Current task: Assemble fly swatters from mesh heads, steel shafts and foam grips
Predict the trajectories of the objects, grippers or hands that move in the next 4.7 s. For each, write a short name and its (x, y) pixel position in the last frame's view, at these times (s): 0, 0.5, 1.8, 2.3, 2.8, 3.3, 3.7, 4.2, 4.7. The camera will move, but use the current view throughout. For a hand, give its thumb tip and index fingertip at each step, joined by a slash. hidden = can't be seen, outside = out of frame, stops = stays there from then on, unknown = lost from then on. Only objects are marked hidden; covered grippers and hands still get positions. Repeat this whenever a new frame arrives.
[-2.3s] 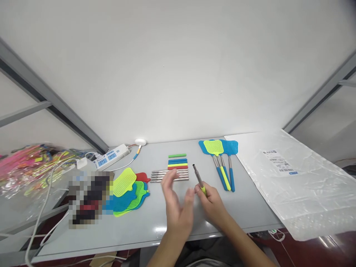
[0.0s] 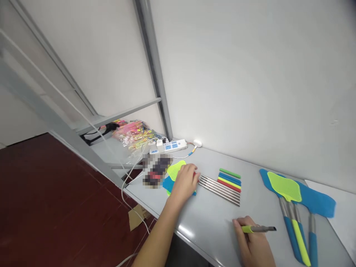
steel shaft with yellow foam grip: (256, 229) (243, 221) (232, 220) (228, 221) (226, 221) (227, 220) (228, 219) (228, 219) (231, 220)
yellow mesh swatter head: (176, 170) (189, 179) (180, 176) (192, 177) (192, 176) (193, 175) (195, 174) (196, 174) (199, 175)
left hand: (199, 174)/(199, 172) (190, 183)/(191, 177) (170, 175)/(170, 171) (183, 176)/(183, 173) (192, 179)/(190, 171) (206, 188)/(207, 189) (209, 188)/(211, 194) (209, 188)/(212, 194) (212, 190)/(214, 197)
right hand: (235, 224)/(235, 231) (235, 225)/(243, 239) (230, 229)/(237, 241) (230, 231)/(230, 237) (230, 231)/(230, 239) (231, 230)/(232, 241) (232, 230)/(234, 240) (231, 229)/(232, 229) (233, 229)/(231, 232)

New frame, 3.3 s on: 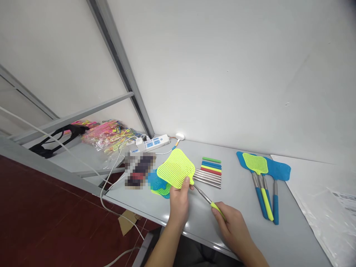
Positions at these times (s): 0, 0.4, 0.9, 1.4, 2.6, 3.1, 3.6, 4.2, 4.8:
steel shaft with yellow foam grip: (210, 202) (211, 202) (210, 201) (213, 202) (226, 199) (223, 200) (216, 202) (217, 208) (221, 216)
yellow mesh swatter head: (177, 168) (179, 167) (180, 167) (182, 168) (199, 159) (201, 161) (186, 168) (195, 173) (189, 169)
left hand: (188, 178)/(189, 179) (190, 178)/(193, 183) (191, 178)/(194, 183) (194, 179)/(197, 185) (212, 174)/(215, 182) (212, 177)/(213, 184) (199, 186)/(205, 189) (209, 195)/(211, 195) (207, 191)/(211, 196)
right hand: (213, 210)/(215, 219) (214, 210)/(216, 218) (214, 209)/(214, 209) (215, 209)/(214, 212) (228, 197)/(228, 215) (224, 207)/(220, 205) (219, 211)/(218, 206) (211, 205)/(209, 201) (209, 201)/(215, 214)

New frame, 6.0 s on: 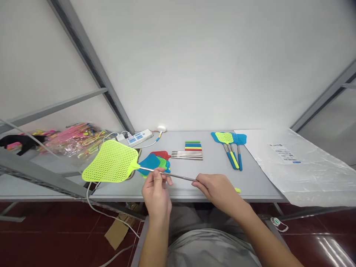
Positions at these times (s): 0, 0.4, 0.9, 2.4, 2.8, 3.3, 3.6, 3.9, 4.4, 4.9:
steel shaft with yellow foam grip: (189, 179) (193, 173) (201, 154) (194, 149) (189, 147) (190, 138) (189, 141) (190, 143) (187, 144) (181, 146)
yellow mesh swatter head: (112, 162) (109, 151) (129, 132) (107, 121) (91, 115) (107, 108) (118, 109) (124, 109) (109, 117) (102, 121)
left hand: (157, 170)/(164, 171) (144, 157)/(149, 160) (155, 140)/(159, 142) (166, 139)/(169, 139) (183, 141)/(188, 145) (181, 131)/(185, 134) (175, 134)/(180, 137) (176, 135)/(182, 141) (181, 137)/(184, 149) (190, 141)/(190, 154)
right hand: (195, 183)/(202, 188) (216, 180)/(223, 186) (222, 162)/(227, 167) (234, 159)/(235, 160) (229, 158)/(230, 158) (241, 149)/(240, 146) (240, 151)/(239, 147) (239, 154)/(239, 152) (243, 153)/(243, 153) (239, 155)/(237, 155)

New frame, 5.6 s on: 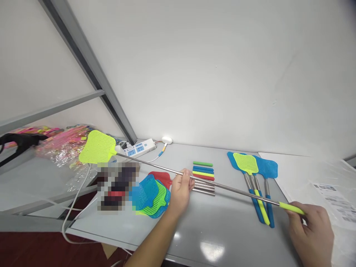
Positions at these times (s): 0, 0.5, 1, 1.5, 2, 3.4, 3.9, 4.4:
steel shaft with yellow foam grip: (203, 181) (216, 190) (220, 185) (233, 191) (228, 191) (210, 203) (214, 202) (283, 197)
yellow mesh swatter head: (98, 148) (109, 157) (123, 153) (145, 161) (140, 162) (176, 169) (180, 160) (262, 156)
left hand: (188, 170)/(188, 183) (210, 183)/(208, 198) (161, 162)/(172, 167) (192, 173)/(206, 177) (147, 164)/(160, 153) (192, 179)/(209, 186) (197, 175)/(210, 183) (224, 202)/(229, 208)
right hand: (287, 207)/(287, 206) (276, 206)/(278, 207) (283, 205)/(286, 204) (288, 207)/(290, 206) (274, 208)/(278, 208) (214, 204)/(216, 219) (217, 214)/(214, 207) (282, 208)/(281, 201)

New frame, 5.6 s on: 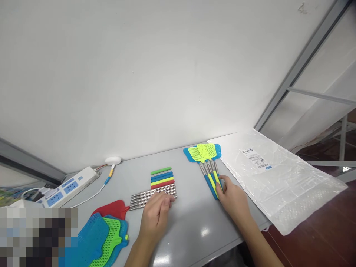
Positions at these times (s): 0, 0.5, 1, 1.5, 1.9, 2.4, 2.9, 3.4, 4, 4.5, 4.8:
steel shaft with yellow foam grip: (217, 177) (213, 184) (213, 184) (213, 184) (213, 184) (213, 184) (213, 184) (213, 184) (213, 184) (217, 178) (217, 178)
blue foam grip: (161, 174) (161, 174) (161, 174) (161, 174) (161, 174) (161, 179) (160, 178) (191, 161) (214, 164) stops
left hand: (167, 200)/(174, 204) (167, 200)/(174, 204) (173, 216)/(175, 221) (164, 224)/(166, 213) (162, 224)/(165, 215) (162, 223)/(166, 217) (160, 222)/(165, 217) (166, 219)/(173, 214) (204, 177)/(210, 174) (204, 171)/(207, 174) (204, 169)/(206, 173)
right hand: (220, 184)/(219, 180) (224, 188)/(221, 185) (184, 229)/(179, 218) (174, 177)/(175, 173) (159, 174)/(161, 175) (158, 179)/(159, 180) (156, 179)/(158, 179) (190, 165)/(190, 160) (211, 164)/(215, 168) stops

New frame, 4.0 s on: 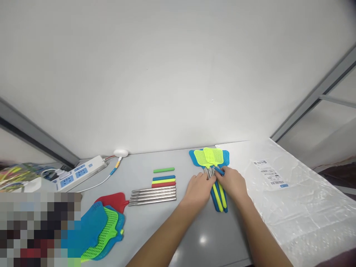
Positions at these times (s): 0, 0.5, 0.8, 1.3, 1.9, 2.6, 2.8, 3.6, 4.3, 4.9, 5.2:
blue foam grip: (220, 171) (220, 171) (220, 171) (222, 171) (232, 191) (227, 194) (225, 195) (224, 195) (224, 195) (194, 216) (145, 239)
left hand: (207, 184)/(214, 181) (208, 177)/(211, 180) (209, 175)/(210, 180) (206, 174)/(210, 175) (212, 192)/(215, 187) (226, 214)/(220, 191) (225, 212)/(221, 190) (226, 212)/(222, 190) (227, 214)/(222, 190) (190, 224)/(189, 208) (127, 241)/(138, 239)
right hand: (217, 171)/(221, 176) (218, 171)/(222, 177) (217, 170)/(222, 177) (219, 169)/(223, 177) (226, 187)/(227, 191) (224, 193)/(221, 181) (224, 194)/(220, 181) (223, 194)/(218, 185) (223, 196)/(218, 186) (193, 215)/(190, 202) (151, 232)/(146, 216)

